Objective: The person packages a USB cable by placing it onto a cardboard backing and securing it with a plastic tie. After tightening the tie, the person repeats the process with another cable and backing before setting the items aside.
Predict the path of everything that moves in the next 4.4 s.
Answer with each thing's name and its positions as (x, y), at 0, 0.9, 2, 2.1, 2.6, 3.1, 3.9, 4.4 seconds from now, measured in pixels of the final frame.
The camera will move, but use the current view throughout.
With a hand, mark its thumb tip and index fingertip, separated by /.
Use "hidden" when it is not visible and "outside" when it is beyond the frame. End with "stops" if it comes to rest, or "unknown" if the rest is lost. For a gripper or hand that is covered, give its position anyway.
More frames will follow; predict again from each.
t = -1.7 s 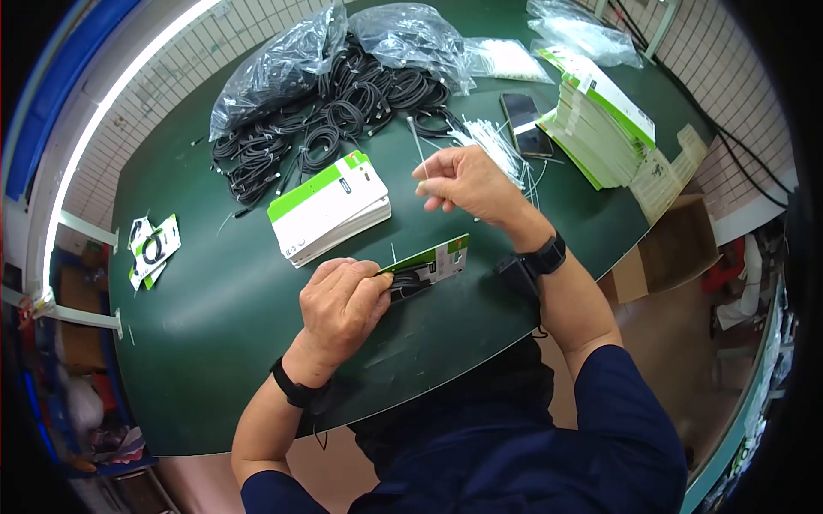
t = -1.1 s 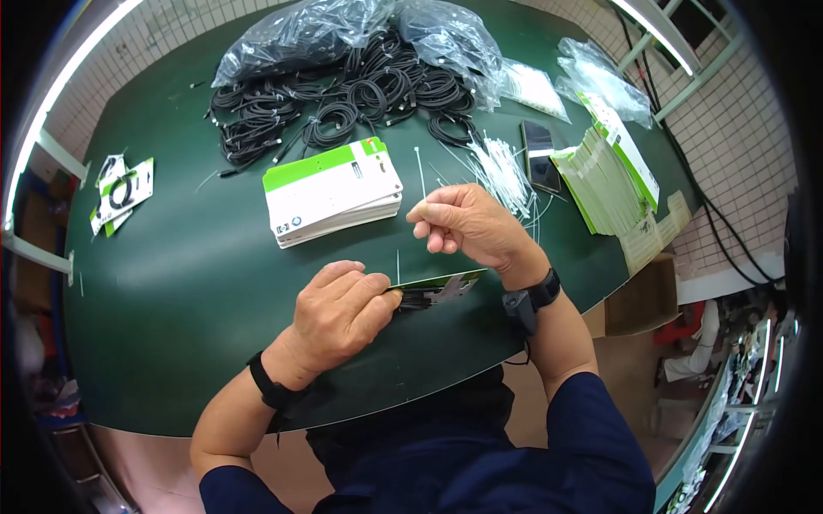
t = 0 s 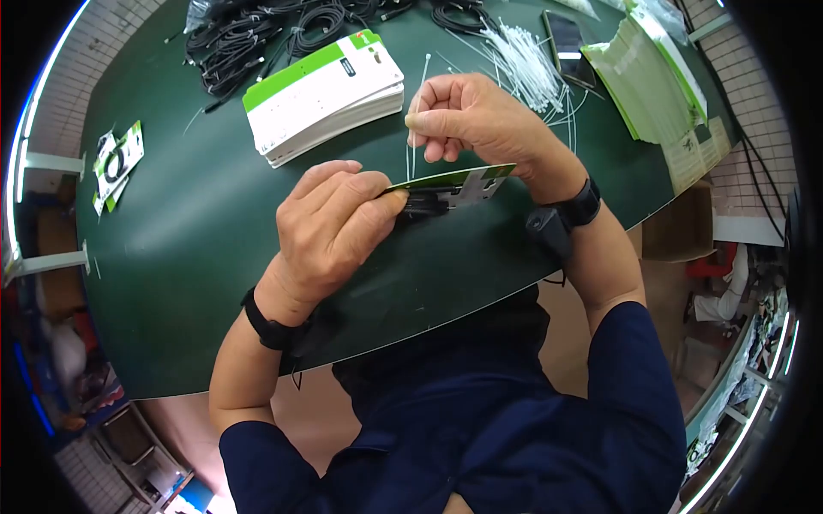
green and white backing card with coiled black cable: (444, 193) (443, 193) (445, 198) (445, 196) (410, 198) (381, 211) (407, 223) (408, 228)
white zip tie: (417, 116) (404, 149) (413, 208) (412, 202) (373, 159) (352, 145) (377, 149) (380, 167)
left hand: (395, 203)/(391, 199) (394, 205)/(393, 200) (391, 208)/(390, 206) (392, 208)/(388, 209) (366, 200)/(365, 184) (356, 195)/(352, 179) (379, 208)/(381, 194) (381, 211)/(385, 196)
right hand: (410, 118)/(414, 127) (398, 153)/(404, 158) (403, 178)/(394, 182) (400, 178)/(391, 180) (430, 102)/(415, 90) (394, 184)/(372, 158) (380, 164)/(380, 160) (369, 150)/(380, 142)

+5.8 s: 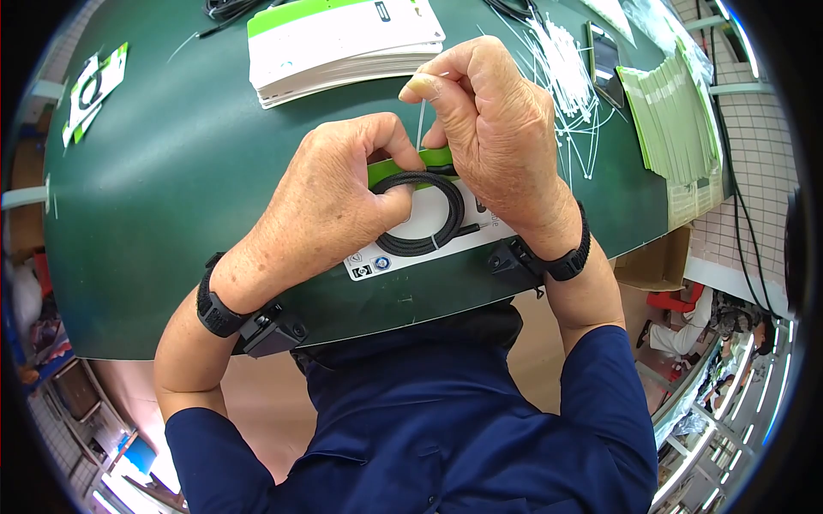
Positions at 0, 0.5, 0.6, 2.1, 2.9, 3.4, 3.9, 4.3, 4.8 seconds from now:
green and white backing card with coiled black cable: (424, 212) (421, 210) (420, 207) (402, 198) (398, 201) (391, 182) (390, 182) (387, 183) (387, 189)
white zip tie: (420, 123) (416, 100) (407, 129) (416, 169) (408, 160) (406, 142) (408, 139) (406, 138) (397, 146)
left hand: (394, 191)/(402, 174) (389, 183)/(394, 165) (389, 180)/(395, 163) (392, 163)/(406, 142) (383, 169)/(403, 147) (357, 153)/(386, 129) (355, 154)/(385, 127) (365, 151)/(385, 124) (366, 151)/(389, 128)
right hand: (407, 87)/(444, 82) (408, 102)/(411, 87) (409, 112)/(396, 96) (419, 190)/(379, 163) (420, 211)/(406, 192) (416, 178)/(433, 178) (410, 173)/(432, 164) (408, 171)/(429, 163) (405, 169)/(411, 169)

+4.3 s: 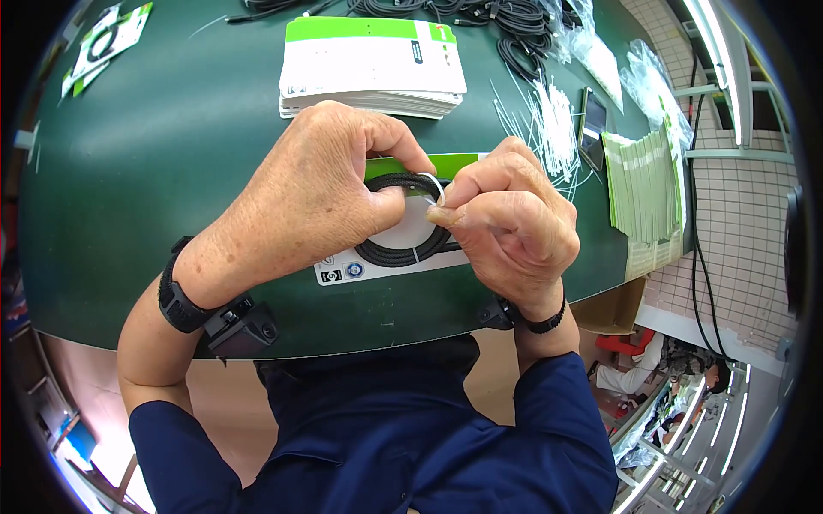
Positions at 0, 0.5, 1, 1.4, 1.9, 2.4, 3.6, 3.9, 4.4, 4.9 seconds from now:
green and white backing card with coiled black cable: (406, 221) (404, 227) (407, 226) (447, 212) (446, 214) (450, 231) (427, 93) (454, 117) (446, 119) (419, 133)
white zip tie: (436, 188) (424, 191) (415, 184) (408, 173) (408, 172) (416, 198) (365, 86) hidden hidden hidden
left hand: (393, 189)/(412, 167) (394, 190)/(414, 171) (387, 192)/(412, 171) (388, 177)/(427, 154) (393, 182)/(430, 159) (399, 214)/(459, 177) (394, 94)/(384, 69) (422, 130)/(416, 108) (422, 108)/(424, 100) (380, 97)/(392, 79)
right hand: (428, 215)/(455, 215) (423, 211)/(437, 216) (439, 205)/(441, 208) (488, 159)/(478, 125) (453, 207)/(429, 161) (432, 160)/(456, 159) (472, 139)/(455, 96) (450, 151)/(435, 111) (443, 143)/(428, 111) (413, 160)/(407, 129)

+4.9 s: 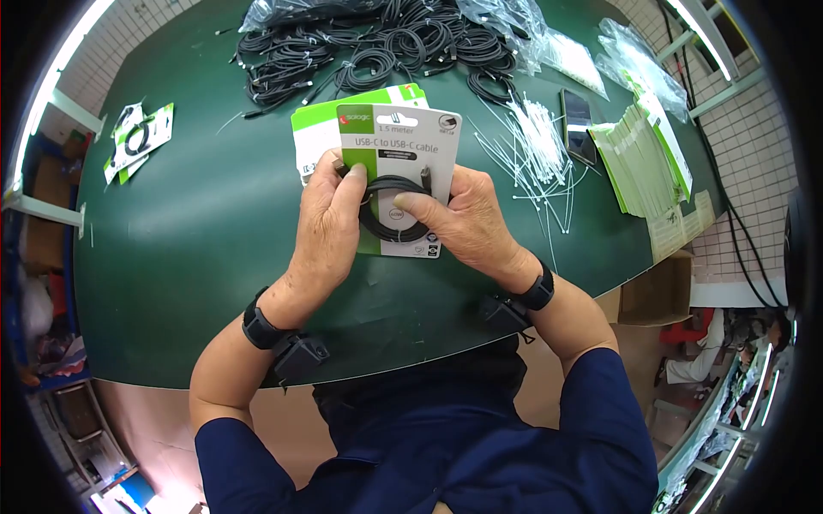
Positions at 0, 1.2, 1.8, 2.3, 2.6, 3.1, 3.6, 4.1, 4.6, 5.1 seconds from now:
green and white backing card with coiled black cable: (399, 182) (404, 183) (433, 155) (432, 156) (441, 145) (389, 167) (410, 187) (408, 190) (393, 165) (428, 208)
white zip tie: hidden hidden (394, 151) (392, 158) (402, 139) (406, 156) (416, 165) (426, 174) (435, 182) (450, 181)
left hand: (362, 164)/(372, 147) (393, 186)/(406, 161) (390, 169)/(364, 131) (425, 219)/(400, 178) (425, 211)/(398, 169) (347, 172)/(330, 113) (369, 166)/(336, 92) (392, 184)/(389, 165) (364, 165)/(361, 133) (411, 231)/(416, 192)
right hand: (398, 204)/(390, 181) (413, 174)/(398, 159) (447, 142)/(431, 132) (444, 152)/(431, 139) (458, 149)/(445, 132) (485, 151)/(498, 91) (423, 208)/(431, 163) (422, 197)/(415, 167) (506, 161)/(513, 156) (501, 161)/(508, 162)

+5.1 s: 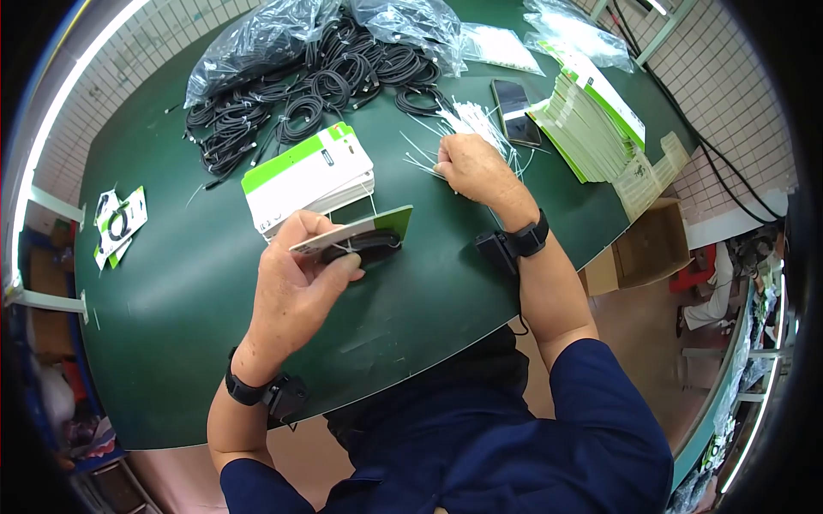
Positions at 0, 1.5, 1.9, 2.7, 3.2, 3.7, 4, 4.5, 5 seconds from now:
green and white backing card with coiled black cable: (360, 239) (301, 205) (292, 205) (312, 250) (384, 277) (337, 249) (340, 260) (338, 252) (336, 251)
white zip tie: (374, 209) (309, 142) (309, 161) (282, 191) (301, 251) (373, 247) hidden hidden hidden
white zip tie: hidden (386, 206) (376, 245) (387, 262) (384, 255) (341, 270) (340, 266) (355, 252) (355, 276)
left hand: (350, 263)/(347, 228) (320, 229)/(300, 226) (316, 232)/(298, 234) (359, 274)/(336, 264) (373, 283)/(368, 272) (292, 213)/(311, 199) (297, 218)/(314, 200) (323, 239)/(322, 213) unknown
right hand: (441, 170)/(449, 169) (392, 224)/(382, 204) (378, 265)/(369, 247) (378, 273)/(367, 257) (388, 256)/(377, 252) (379, 211)/(374, 187) (356, 249)/(335, 250) (351, 237)/(344, 237) (345, 285)/(354, 279)

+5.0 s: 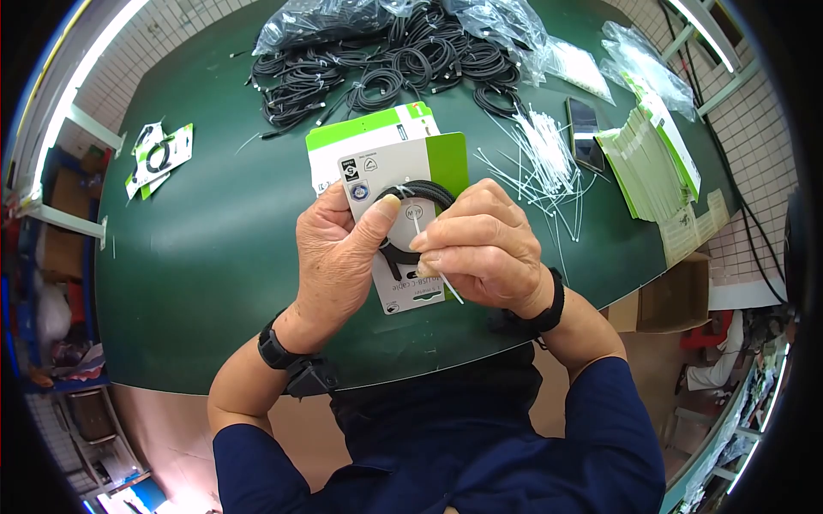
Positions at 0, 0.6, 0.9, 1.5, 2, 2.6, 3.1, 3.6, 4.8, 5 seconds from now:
green and white backing card with coiled black cable: (411, 228) (408, 227) (420, 237) (422, 240) (419, 238) (418, 238) (420, 242) (415, 241) (443, 255) (437, 257)
white zip tie: hidden hidden hidden (454, 246) hidden hidden (449, 247) hidden (470, 278) (468, 279)
white zip tie: (431, 257) (435, 259) (448, 216) (442, 202) (429, 228) (428, 227) (434, 224) (427, 221) (438, 236) (431, 235)
right hand: (414, 265)/(433, 259) (415, 270)/(438, 260) (431, 227)/(454, 218) (442, 217)/(434, 208) (439, 226)/(437, 225) (436, 228)/(434, 227) (435, 210)/(433, 202) (436, 214)/(426, 204) (440, 186)/(458, 191) (430, 194)/(457, 194)

